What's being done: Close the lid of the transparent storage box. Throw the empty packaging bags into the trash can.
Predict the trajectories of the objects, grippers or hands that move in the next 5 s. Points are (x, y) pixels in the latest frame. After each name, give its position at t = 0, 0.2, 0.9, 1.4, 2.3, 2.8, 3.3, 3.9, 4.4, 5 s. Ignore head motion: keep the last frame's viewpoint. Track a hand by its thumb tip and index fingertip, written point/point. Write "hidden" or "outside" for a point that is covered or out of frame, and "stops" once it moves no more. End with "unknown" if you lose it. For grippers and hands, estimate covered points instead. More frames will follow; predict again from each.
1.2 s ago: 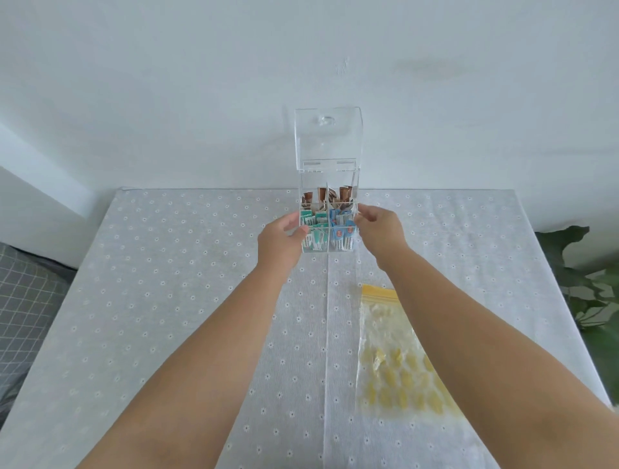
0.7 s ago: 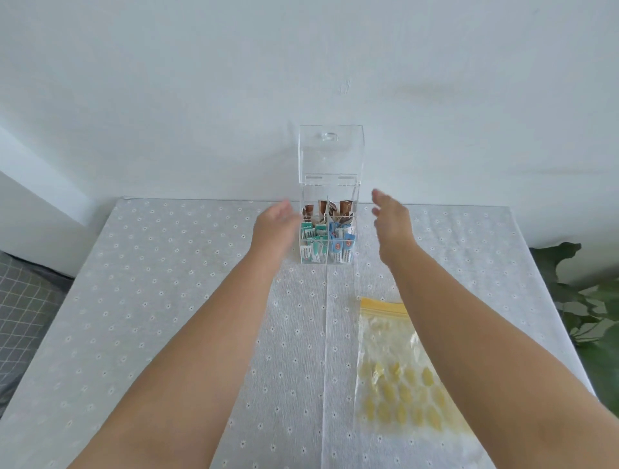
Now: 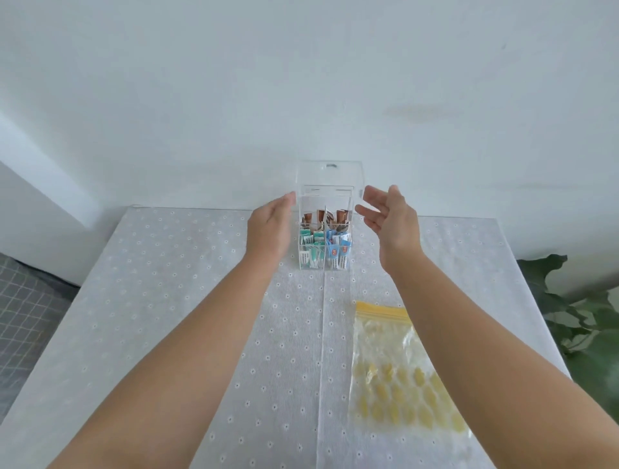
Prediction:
transparent lidded storage box with sachets: (325, 228) (325, 229) (326, 228) (325, 213) (315, 204) stops
yellow patterned zip bag: (397, 369) (397, 369) (397, 369) (397, 369) (397, 369) (408, 374) (391, 366) (414, 363) (438, 388) outside
left hand: (293, 197)/(298, 199) (292, 220)/(298, 227) (302, 218)/(300, 229) (302, 199)/(299, 210) (331, 324)/(330, 310) (376, 380)/(366, 365) (363, 354)/(338, 330) (352, 353)/(361, 344) (438, 395)/(391, 344) outside
right hand: (391, 191)/(364, 191) (377, 210)/(357, 213) (353, 220)/(356, 222) (351, 201)/(351, 205) (409, 312)/(406, 296) (432, 378)/(467, 355) (424, 376)/(442, 361) (444, 390)/(438, 381) (474, 468)/(458, 425) outside

